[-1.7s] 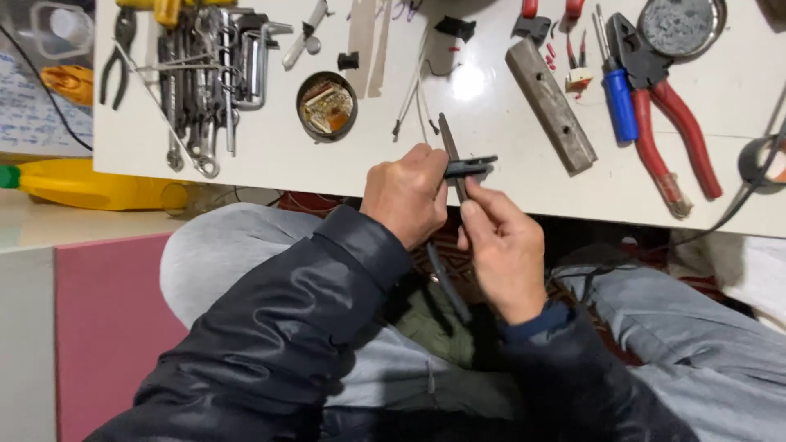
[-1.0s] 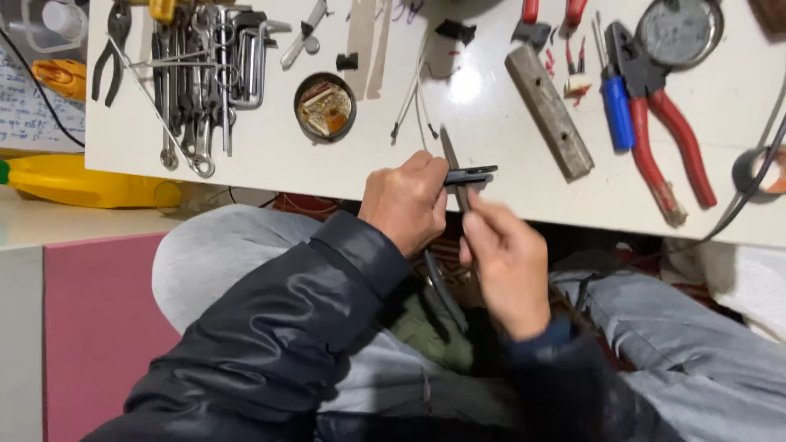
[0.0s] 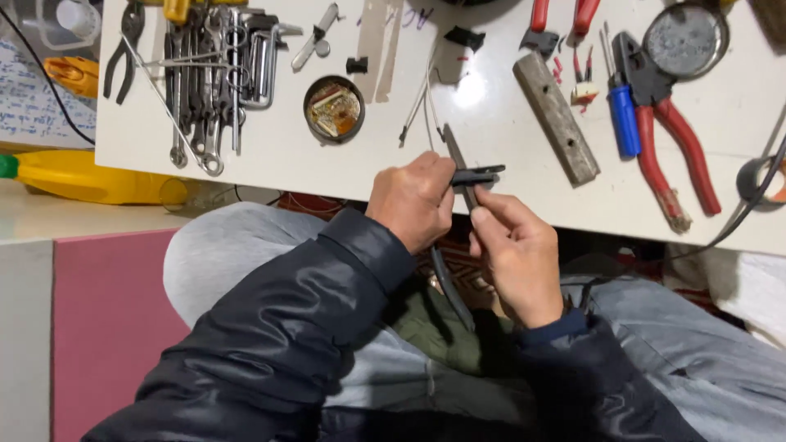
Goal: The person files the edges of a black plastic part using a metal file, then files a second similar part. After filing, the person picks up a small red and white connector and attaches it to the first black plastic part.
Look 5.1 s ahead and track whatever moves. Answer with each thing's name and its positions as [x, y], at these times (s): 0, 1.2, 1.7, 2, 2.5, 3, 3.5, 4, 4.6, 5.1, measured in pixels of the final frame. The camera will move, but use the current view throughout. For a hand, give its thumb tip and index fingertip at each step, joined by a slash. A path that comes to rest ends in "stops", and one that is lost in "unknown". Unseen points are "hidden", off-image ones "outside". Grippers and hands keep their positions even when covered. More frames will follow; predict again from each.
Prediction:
thin metal file: [467, 188] [471, 208] [464, 192] [466, 192] [472, 207] [468, 197] [470, 209] [468, 196] [466, 196] [470, 210]
right hand: [481, 210]/[476, 191] [479, 240]/[477, 216] [475, 223]/[473, 203] [475, 219]/[472, 198] [480, 239]/[478, 216] [482, 224]/[478, 204] [479, 241]/[479, 220] [479, 220]/[476, 201] [478, 221]/[473, 202] [478, 242]/[474, 218]

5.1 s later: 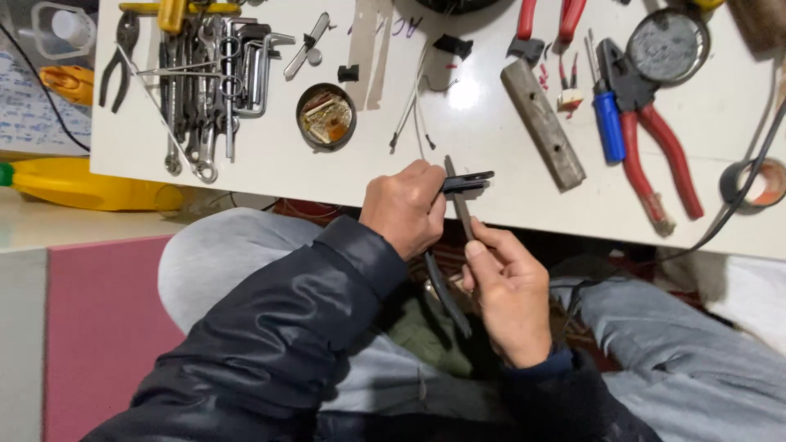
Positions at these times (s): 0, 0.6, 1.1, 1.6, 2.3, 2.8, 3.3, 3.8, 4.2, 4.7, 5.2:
curved black plastic handle: [430, 258] [431, 256] [428, 258] [427, 264] [423, 218] [441, 224] [441, 232] [455, 221] [449, 229] [383, 195] [429, 199]
thin metal file: [463, 214] [464, 210] [466, 223] [455, 202] [558, 196] [526, 150] [562, 148] [537, 175] [540, 160] [525, 156] [490, 239]
left hand: [437, 189]/[434, 195] [441, 190]/[438, 191] [437, 188]/[433, 197] [430, 201]/[433, 195] [437, 174]/[433, 185] [462, 194]/[470, 186] [473, 198]/[479, 184] [451, 240]/[448, 176] [394, 223]/[391, 171] [453, 216]/[461, 195] [436, 203]/[437, 193]
right hand: [471, 245]/[467, 221] [476, 239]/[472, 216] [477, 255]/[473, 233] [463, 232]/[461, 209] [547, 255]/[525, 235] [487, 201]/[489, 181] [501, 205]/[507, 183] [486, 222]/[501, 207] [491, 214]/[506, 207] [472, 205]/[485, 202] [500, 287]/[497, 259]

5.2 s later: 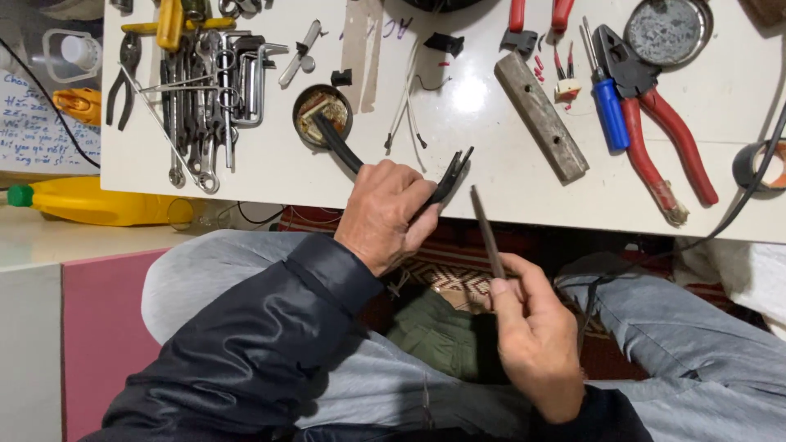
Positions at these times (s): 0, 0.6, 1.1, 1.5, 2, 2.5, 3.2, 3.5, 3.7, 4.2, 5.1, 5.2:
curved black plastic handle: [424, 203] [388, 202] [398, 156] [404, 200] [403, 196] [404, 203] [402, 211] [404, 211] [406, 212] [410, 216] [407, 214] [410, 209]
thin metal file: [489, 241] [476, 239] [481, 230] [458, 230] [449, 226] [453, 229] [437, 219] [430, 213] [432, 214] [429, 207] [440, 220] [433, 205]
round tin of amber flux: [322, 117] [322, 117] [352, 62] [367, 70] stops
small black plastic clip: [341, 77] [341, 77] [380, 29] [396, 39] stops
left hand: [431, 206]/[431, 196] [396, 207]/[393, 204] [411, 161]/[403, 157] [422, 203]/[416, 192] [411, 204]/[411, 192] [412, 205]/[406, 202] [420, 204]/[403, 205] [421, 210]/[402, 209] [421, 208]/[404, 211] [425, 215]/[406, 216] [424, 208]/[405, 209] [426, 207]/[406, 207]
right hand: [500, 290]/[497, 260] [490, 286]/[488, 260] [492, 283]/[491, 252] [477, 280]/[474, 253] [473, 260]/[464, 237] [475, 260]/[461, 241] [459, 257]/[447, 233] [447, 246]/[436, 227] [451, 251]/[440, 230] [446, 239]/[436, 222] [458, 255]/[446, 237] [454, 236]/[441, 217]

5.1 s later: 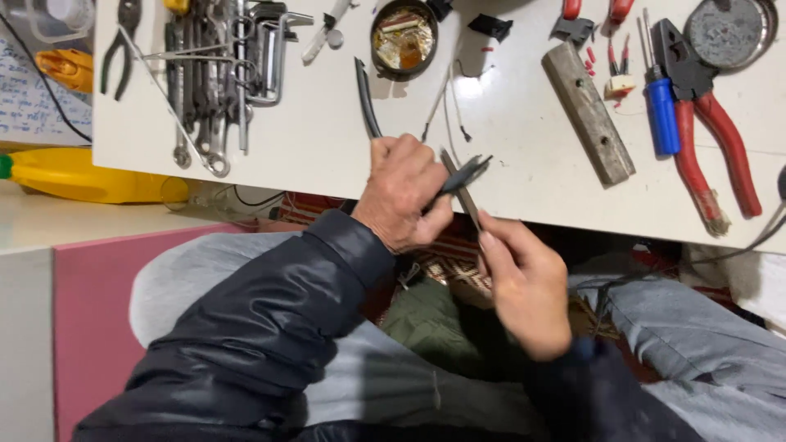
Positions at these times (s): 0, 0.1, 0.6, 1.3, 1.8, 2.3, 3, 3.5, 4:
thin metal file: [468, 203] [462, 187] [474, 212] [473, 207] [461, 191] [473, 201] [473, 205] [462, 183] [475, 211]
right hand: [486, 241]/[473, 221] [482, 220]/[470, 200] [489, 248]/[481, 228] [491, 242]/[478, 222] [483, 225]/[470, 207] [492, 245]/[482, 222] [492, 240]/[482, 219] [481, 213]/[469, 199] [490, 255]/[482, 232]

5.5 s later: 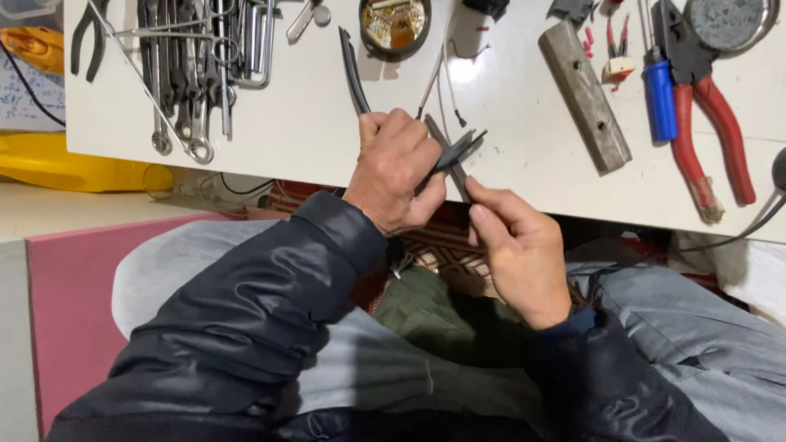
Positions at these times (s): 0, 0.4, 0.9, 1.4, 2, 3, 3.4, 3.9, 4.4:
thin metal file: [457, 172] [455, 170] [467, 184] [454, 166] [464, 180] [470, 183] [465, 175] [467, 179] [524, 215]
right hand: [475, 209]/[462, 185] [474, 212]/[462, 186] [487, 228]/[475, 203] [477, 202]/[466, 175] [484, 223]/[472, 196] [483, 228]/[472, 202] [480, 220]/[468, 198] [481, 224]/[468, 200] [544, 266]/[535, 220]

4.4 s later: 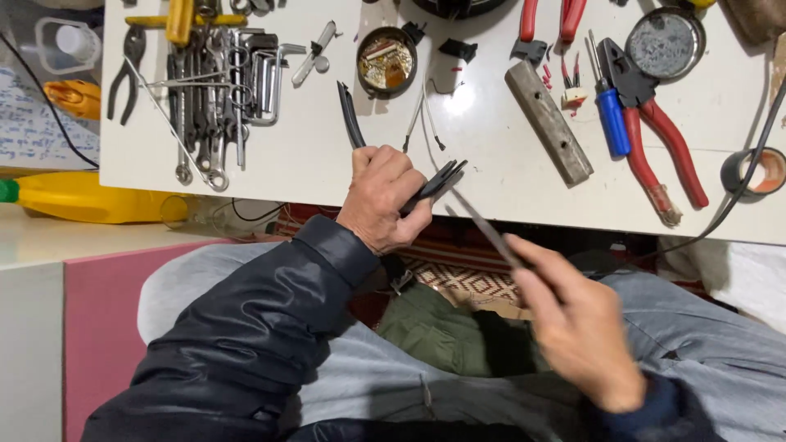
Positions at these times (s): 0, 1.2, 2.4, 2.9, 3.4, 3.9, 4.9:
curved black plastic handle: [415, 198] [406, 105] [438, 92] [445, 106] [460, 107] [470, 112] [424, 95]
thin metal file: [491, 235] [507, 130] stops
left hand: [423, 198]/[416, 197] [420, 130]/[412, 134] [446, 130]/[448, 127] [459, 143]/[454, 141] [467, 165]/[462, 145] [472, 178]/[476, 142] [479, 123]/[435, 94]
right hand: [520, 281]/[510, 240] [535, 157]/[542, 150] [477, 139]/[456, 82] [508, 99]/[502, 97] [514, 128]/[487, 111] [519, 139]/[495, 118] [492, 181]/[511, 91]

